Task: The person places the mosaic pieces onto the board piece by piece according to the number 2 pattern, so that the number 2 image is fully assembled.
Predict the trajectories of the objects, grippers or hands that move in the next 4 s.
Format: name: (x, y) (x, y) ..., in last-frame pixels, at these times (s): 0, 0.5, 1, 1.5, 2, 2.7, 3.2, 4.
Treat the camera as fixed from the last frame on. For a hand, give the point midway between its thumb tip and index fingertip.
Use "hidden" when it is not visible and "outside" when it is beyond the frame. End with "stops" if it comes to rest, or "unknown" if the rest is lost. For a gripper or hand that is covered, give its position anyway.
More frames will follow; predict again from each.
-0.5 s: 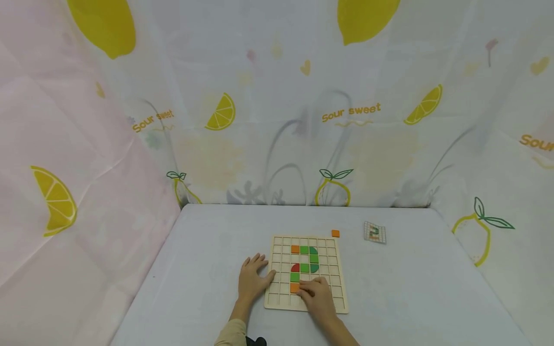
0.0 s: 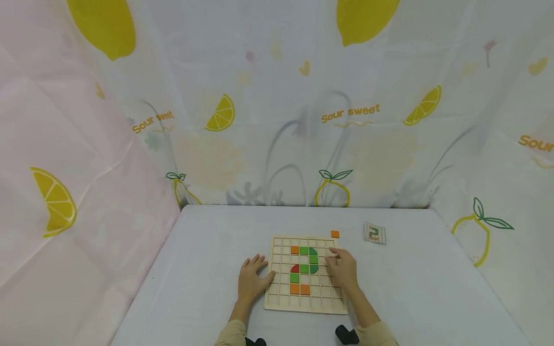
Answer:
orange square mosaic tile: (335, 235) (334, 234) (349, 245) (337, 266) (312, 288) (312, 288) (313, 288) (317, 290)
right hand: (323, 255) (331, 240) (344, 247) (331, 267) (306, 290) (303, 292) (304, 294) (307, 290)

